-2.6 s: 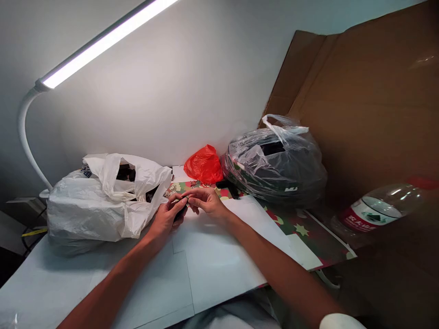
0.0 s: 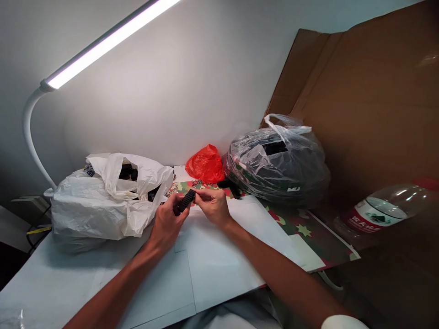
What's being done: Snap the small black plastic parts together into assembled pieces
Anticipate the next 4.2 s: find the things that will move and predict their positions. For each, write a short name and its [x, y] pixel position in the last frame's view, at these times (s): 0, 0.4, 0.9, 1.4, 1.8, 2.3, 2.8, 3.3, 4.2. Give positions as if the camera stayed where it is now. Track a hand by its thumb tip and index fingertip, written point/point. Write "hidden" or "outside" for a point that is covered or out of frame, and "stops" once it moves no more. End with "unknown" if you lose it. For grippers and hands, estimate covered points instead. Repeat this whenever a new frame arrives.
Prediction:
black plastic block: [184, 202] [182, 199] [172, 198] [180, 202] [181, 203] [181, 202] [183, 212] stops
left hand: [190, 206]/[187, 204] [181, 206]/[181, 196] [175, 197]/[175, 194] [182, 203]/[180, 201] [181, 206]/[181, 200] [186, 203]/[188, 202] [192, 198]/[196, 202] stops
right hand: [191, 195]/[189, 191] [190, 195]/[190, 196] [187, 207]/[180, 212] [191, 197]/[188, 198] [192, 197]/[191, 201] [187, 201]/[184, 191] [188, 206]/[181, 199] stops

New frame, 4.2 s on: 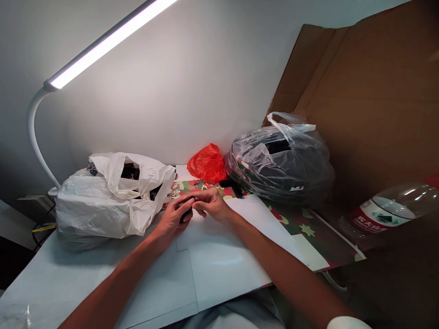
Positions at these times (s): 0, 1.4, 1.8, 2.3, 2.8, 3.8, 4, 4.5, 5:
left hand: [197, 198]/[199, 200] [197, 198]/[199, 201] [198, 197]/[199, 201] [198, 197]/[197, 203] [198, 199]/[193, 204] [203, 203]/[195, 212] [202, 202]/[198, 212] [198, 203]/[197, 209] [195, 200]/[191, 202]
right hand: [191, 205]/[181, 198] [191, 205]/[182, 197] [191, 204]/[182, 197] [192, 205]/[182, 198] [191, 205]/[181, 199] [198, 199]/[205, 205] [196, 198]/[202, 205] [192, 200]/[199, 206] [202, 181]/[201, 186]

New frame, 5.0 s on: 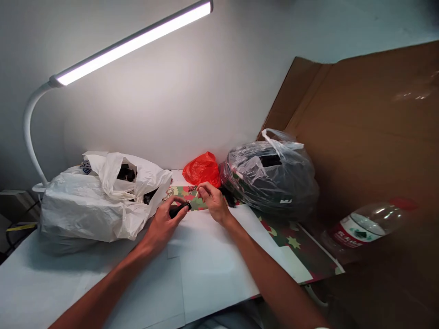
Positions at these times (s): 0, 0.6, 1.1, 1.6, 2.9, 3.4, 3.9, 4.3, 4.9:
black plastic block: [178, 210] [176, 214] [175, 216] hidden [180, 224] [180, 220] [176, 213] [178, 210] [178, 214]
small metal clip: hidden hidden [191, 197] [184, 202] [182, 215] [181, 212] hidden hidden hidden
left hand: [192, 206]/[187, 207] [178, 218]/[184, 216] [176, 206]/[182, 214] unknown
right hand: [199, 188]/[198, 192] [194, 200]/[191, 199] [189, 196]/[192, 197] [189, 198]/[191, 198] [185, 217]/[188, 217] [184, 214]/[189, 216] [182, 211]/[181, 210] [182, 213]/[179, 202] [186, 213]/[180, 202]

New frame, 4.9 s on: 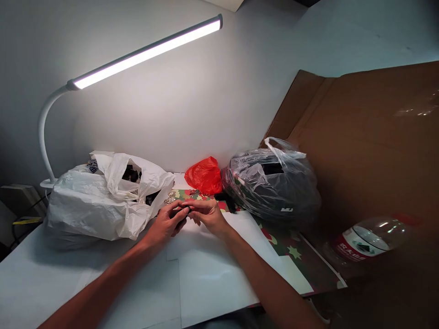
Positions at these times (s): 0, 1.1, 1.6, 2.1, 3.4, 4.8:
black plastic block: [179, 217] [182, 218] [183, 221] [182, 219] [186, 206] [225, 207]
left hand: [191, 206]/[190, 212] [190, 208]/[187, 210] [190, 204]/[187, 213] [185, 209]/[184, 214] [188, 209]/[189, 207] [183, 213]/[186, 221]
right hand: [187, 215]/[181, 204] [190, 208]/[188, 211] [189, 215]/[194, 219] [187, 218]/[191, 221] [195, 204]/[195, 199] [225, 211]/[227, 210]

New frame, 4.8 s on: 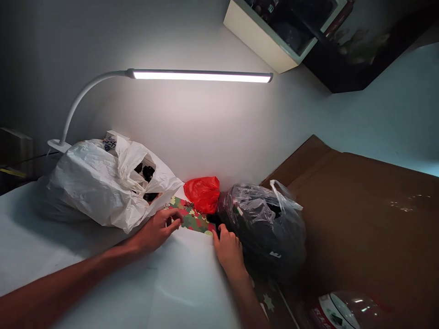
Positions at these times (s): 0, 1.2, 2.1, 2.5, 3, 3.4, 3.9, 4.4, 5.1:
black plastic block: hidden [180, 222] [179, 214] [177, 218] [179, 219] [180, 222] [181, 222] [184, 220] [179, 216]
left hand: [183, 220]/[182, 229] [186, 226]/[187, 222] [181, 210]/[179, 217] [184, 207]/[177, 216] [187, 213]/[179, 218] [190, 214]/[182, 217] [190, 214]/[184, 219] [194, 217]/[187, 221] [185, 206]/[180, 214]
right hand: [217, 233]/[218, 233] [153, 279]/[153, 273] [162, 272]/[150, 269] [186, 229]/[187, 229] [185, 220]/[186, 221] [187, 219]/[189, 222] [188, 219]/[190, 222] [185, 218]/[198, 207] [198, 218]/[193, 211]

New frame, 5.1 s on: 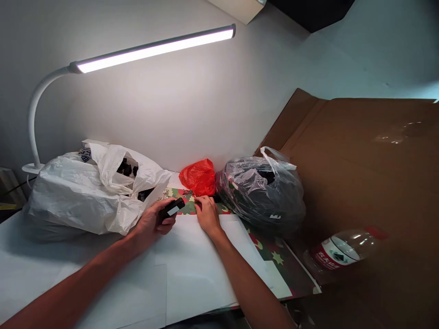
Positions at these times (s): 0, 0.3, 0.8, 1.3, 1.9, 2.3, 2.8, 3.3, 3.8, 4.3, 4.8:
black plastic block: [171, 209] [172, 208] [171, 206] [173, 204] [175, 213] [176, 218] [176, 216] [177, 216] [175, 212] [174, 214] [170, 211]
small metal clip: hidden [200, 203] [201, 202] [196, 199] [182, 207] [182, 207] [183, 208] hidden hidden hidden hidden
left hand: [175, 198]/[173, 207] [174, 198]/[178, 208] [173, 197]/[174, 209] [177, 194]/[173, 205] [178, 197]/[174, 215] [183, 201]/[177, 220] [186, 201]/[180, 220] [187, 207]/[178, 226] [189, 207]/[186, 215] [188, 205]/[179, 214] [188, 209]/[180, 218]
right hand: [196, 205]/[190, 200] [200, 204]/[193, 204] [200, 204]/[197, 205] [193, 201]/[192, 199] [182, 207]/[182, 207] [183, 207]/[182, 206] [179, 212]/[180, 204] [180, 216]/[181, 211] [183, 208]/[182, 204] [182, 210]/[178, 204] [180, 212]/[174, 208]

